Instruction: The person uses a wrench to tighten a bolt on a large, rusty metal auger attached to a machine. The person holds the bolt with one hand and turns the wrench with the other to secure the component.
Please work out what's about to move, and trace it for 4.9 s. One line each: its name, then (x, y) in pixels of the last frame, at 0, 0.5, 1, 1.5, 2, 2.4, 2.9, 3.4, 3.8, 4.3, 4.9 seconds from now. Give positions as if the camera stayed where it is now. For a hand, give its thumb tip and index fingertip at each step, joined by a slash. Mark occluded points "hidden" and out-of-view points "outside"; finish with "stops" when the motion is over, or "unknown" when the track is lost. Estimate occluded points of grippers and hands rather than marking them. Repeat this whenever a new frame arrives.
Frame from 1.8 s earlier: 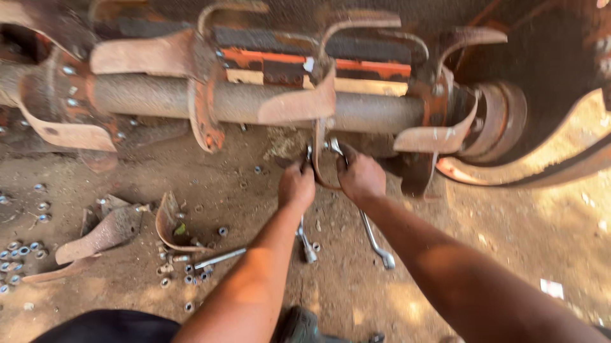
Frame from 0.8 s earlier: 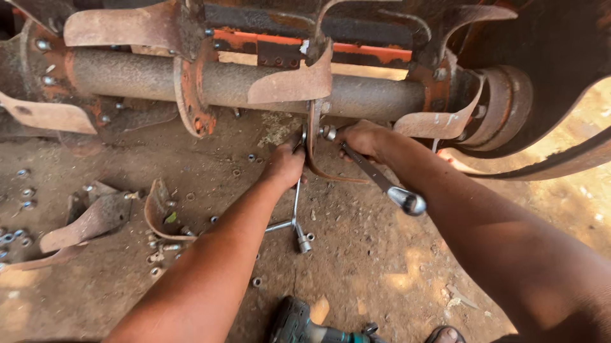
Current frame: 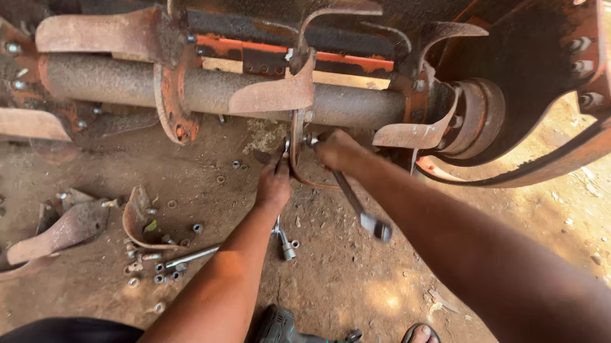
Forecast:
long offset ring wrench: (347, 191) (340, 222) (353, 207) (344, 200) (339, 182) (338, 205) (343, 210) (345, 181) (332, 212) (347, 210) (337, 205)
left hand: (285, 158)/(286, 148) (283, 160)/(287, 159) (283, 164)/(284, 152) (283, 160)/(289, 154) (284, 160)/(285, 148) (282, 160)/(284, 153) (281, 157)/(285, 150) (285, 149)/(289, 150) (288, 143)/(291, 148) (286, 146)/(291, 148) (286, 147)/(287, 146)
right hand: (316, 148)/(320, 160) (309, 164)/(312, 145) (315, 162)/(314, 148) (319, 155)/(327, 154) (310, 150)/(312, 166) (311, 162)/(321, 170) (324, 158)/(328, 150) (316, 146)/(317, 155) (318, 152)/(320, 134) (320, 152)/(318, 136) (327, 148)/(331, 146)

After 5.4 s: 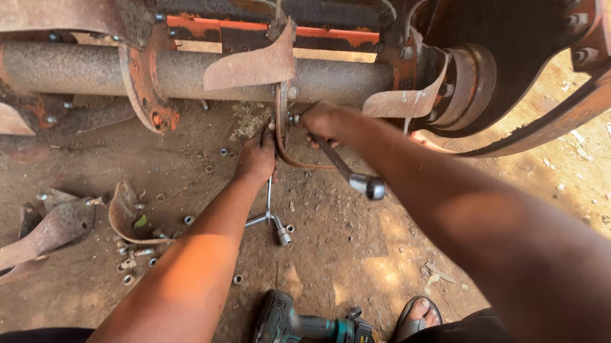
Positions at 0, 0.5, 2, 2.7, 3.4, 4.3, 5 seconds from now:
long offset ring wrench: (335, 159) (320, 192) (332, 142) (332, 180) (331, 143) (327, 146) (336, 154)
left hand: (271, 124)/(274, 118) (275, 121)/(275, 120) (269, 121)/(274, 119) (271, 121)/(278, 133) (272, 116)/(277, 119) (272, 116)/(276, 118) (271, 118)/(278, 124)
right hand: (301, 123)/(303, 132) (301, 131)/(304, 120) (300, 116)/(303, 128) (311, 123)/(320, 121) (300, 113)/(303, 123) (302, 112)/(301, 123) (305, 116)/(312, 120)

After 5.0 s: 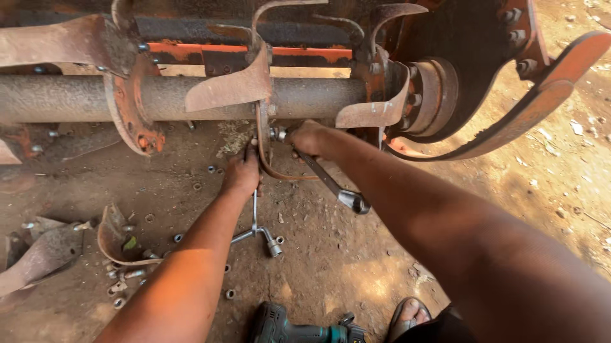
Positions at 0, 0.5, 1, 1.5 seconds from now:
long offset ring wrench: (319, 171) (313, 196) (324, 184) (322, 176)
right hand: (287, 136)/(294, 139) (295, 141)/(303, 142) (274, 122)/(287, 143) (273, 127)/(277, 139)

